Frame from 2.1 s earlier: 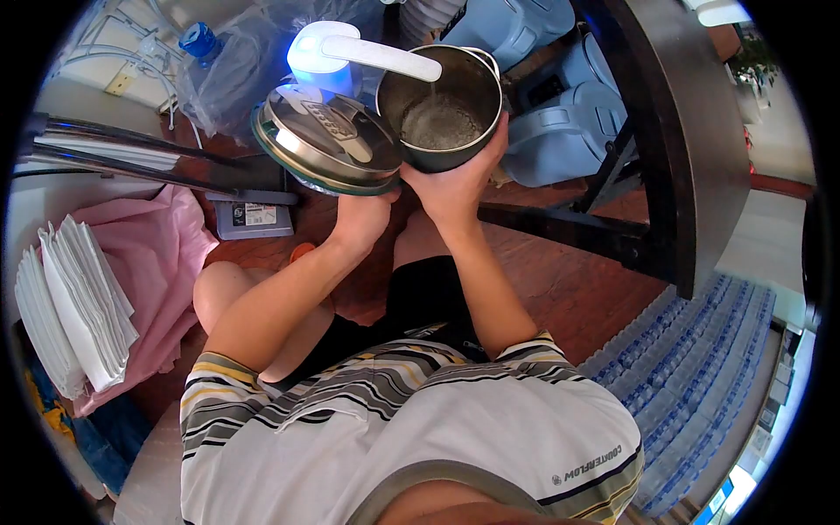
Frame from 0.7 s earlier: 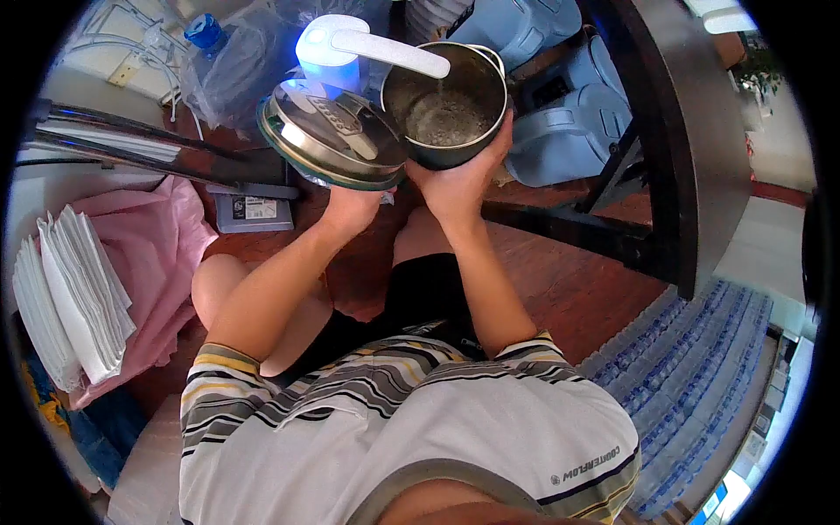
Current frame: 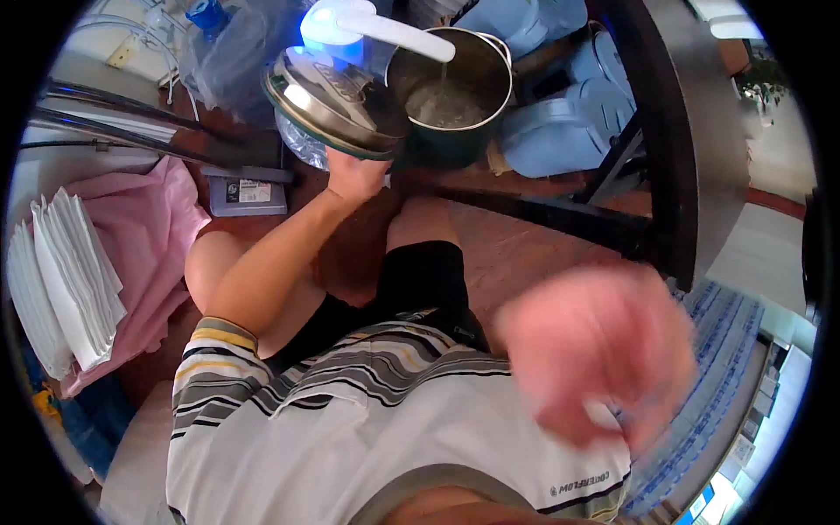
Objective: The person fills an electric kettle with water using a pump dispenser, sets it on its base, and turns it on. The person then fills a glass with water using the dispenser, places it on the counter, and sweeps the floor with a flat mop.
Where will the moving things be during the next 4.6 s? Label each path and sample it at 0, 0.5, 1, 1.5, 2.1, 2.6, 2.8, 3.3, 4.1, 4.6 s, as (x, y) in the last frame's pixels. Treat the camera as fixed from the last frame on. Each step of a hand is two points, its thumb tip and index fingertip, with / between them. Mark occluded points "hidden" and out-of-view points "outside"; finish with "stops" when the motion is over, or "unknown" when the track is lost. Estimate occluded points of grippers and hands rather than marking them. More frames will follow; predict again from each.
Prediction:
left hand: (384, 145)/(383, 150) (389, 145)/(384, 137) (381, 141)/(379, 153) (384, 148)/(377, 155) (394, 152)/(394, 140) (388, 142)/(385, 151) (394, 147)/(391, 155) (400, 143)/(400, 139) (386, 150)/(385, 155) (388, 154)/(386, 155)

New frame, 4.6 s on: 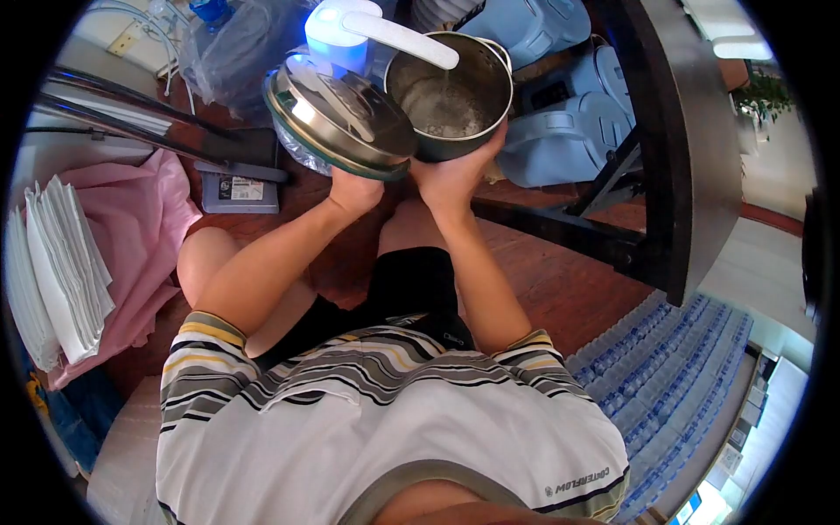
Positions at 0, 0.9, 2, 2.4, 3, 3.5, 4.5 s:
left hand: (385, 158)/(383, 159) (392, 150)/(396, 151) (396, 156)/(401, 149) (397, 158)/(401, 145) (396, 158)/(399, 154) (396, 152)/(396, 154) (387, 150)/(390, 161)

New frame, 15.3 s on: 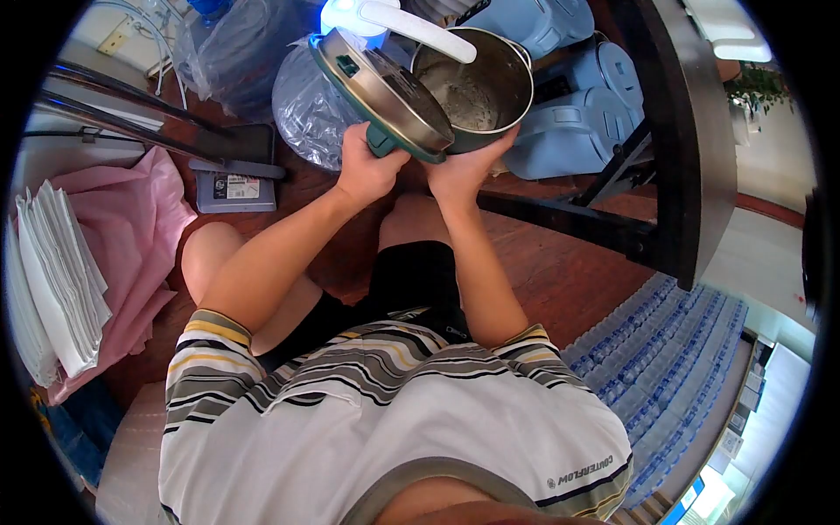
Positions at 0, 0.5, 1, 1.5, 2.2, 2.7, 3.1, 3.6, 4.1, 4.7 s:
left hand: (404, 150)/(407, 146) (406, 149)/(409, 147) (406, 150)/(408, 139) (400, 137)/(404, 128) (400, 137)/(398, 134) stops
right hand: (410, 136)/(514, 110) (411, 135)/(513, 108) (412, 135)/(516, 111) (421, 149)/(513, 116) (430, 153)/(513, 115) (513, 152)/(518, 120) (510, 149)/(519, 120) (553, 148)/(560, 108) (370, 24)/outside (412, 54)/outside

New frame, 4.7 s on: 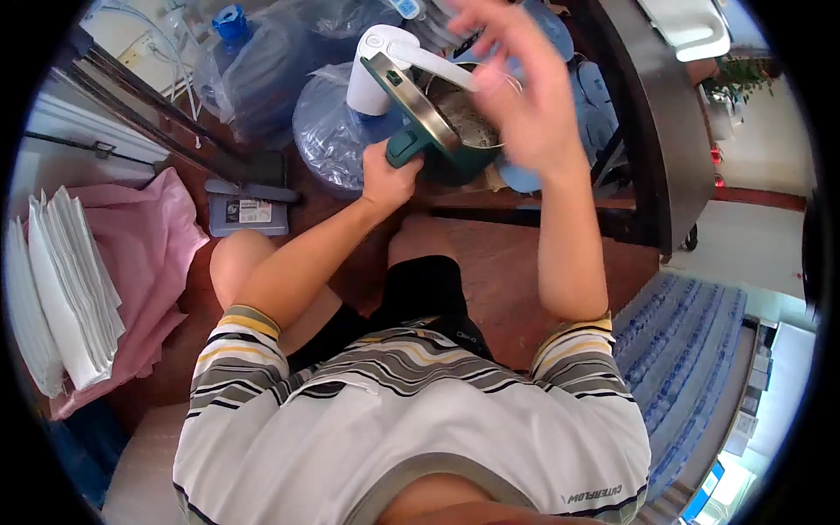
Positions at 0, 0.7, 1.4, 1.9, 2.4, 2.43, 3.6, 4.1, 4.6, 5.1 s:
dark green electric kettle: (454, 129) (484, 182) (629, 323) hidden hidden hidden outside stops
white power strip: (407, 7) (407, 7) (407, 7) (407, 7) (407, 7) (407, 7) (407, 7) outside outside outside
left hand: (419, 158)/(416, 156) (418, 231)/(417, 223) outside unknown
right hand: (452, 88)/(456, 13) (527, 196)/(566, 162) unknown

